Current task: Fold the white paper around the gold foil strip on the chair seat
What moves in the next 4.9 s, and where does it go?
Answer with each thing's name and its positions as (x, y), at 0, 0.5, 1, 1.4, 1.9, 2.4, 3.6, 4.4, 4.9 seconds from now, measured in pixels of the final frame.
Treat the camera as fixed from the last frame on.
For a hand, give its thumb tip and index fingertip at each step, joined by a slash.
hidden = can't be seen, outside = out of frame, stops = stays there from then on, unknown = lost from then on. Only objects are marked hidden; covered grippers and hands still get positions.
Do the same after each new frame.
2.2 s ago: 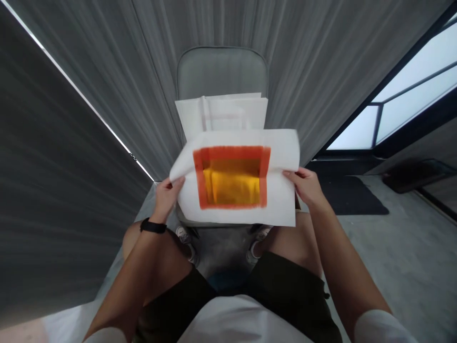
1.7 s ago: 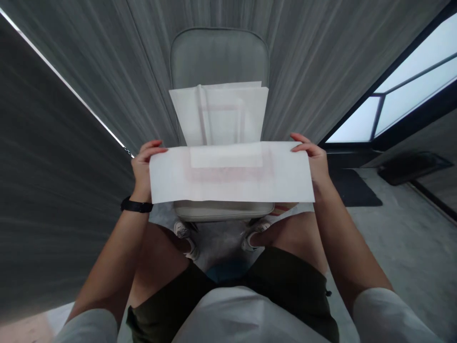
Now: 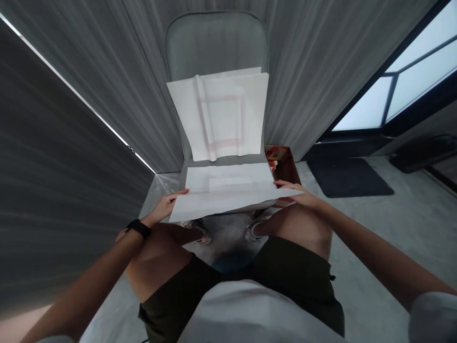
white paper sheet with orange-bordered gold foil: (230, 191) (229, 190) (231, 189) (230, 182) (223, 178) (224, 180) (229, 185) stops
left hand: (188, 201)/(190, 195) (186, 211)/(190, 205) unknown
right hand: (276, 198)/(275, 191) (275, 200)/(272, 194) (273, 190)/(269, 192) (266, 182)/(276, 193) (266, 179)/(265, 183) (275, 182)/(273, 187) (222, 200)/(222, 189) stops

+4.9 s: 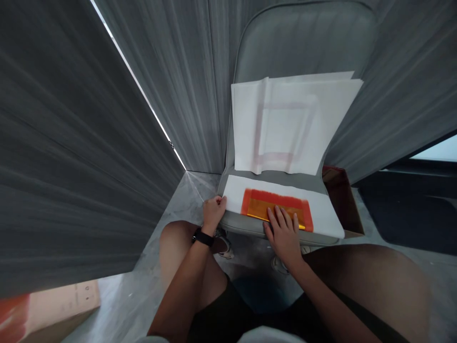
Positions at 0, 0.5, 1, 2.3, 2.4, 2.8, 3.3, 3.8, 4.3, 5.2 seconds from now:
left hand: (224, 198)/(225, 207) (223, 198)/(225, 207) (223, 198)/(225, 206) (223, 197)/(224, 206) (223, 198)/(223, 205) (223, 199)/(221, 203) (222, 198)/(218, 199) (223, 197)/(219, 198) (223, 197)/(219, 199) (221, 198)/(216, 196)

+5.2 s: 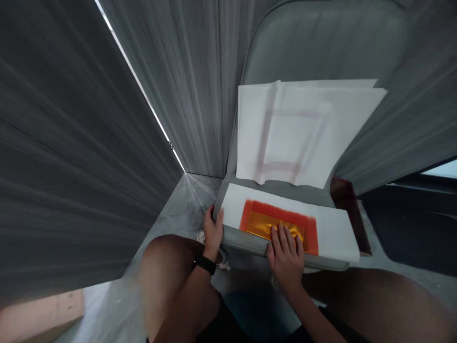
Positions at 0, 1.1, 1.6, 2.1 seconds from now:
left hand: (220, 209)/(215, 205) (236, 226)/(233, 209) (238, 226)/(232, 207) (240, 227)/(233, 208)
right hand: (271, 244)/(274, 226) (238, 243)/(244, 222) (282, 252)/(289, 231) (372, 268)/(360, 246)

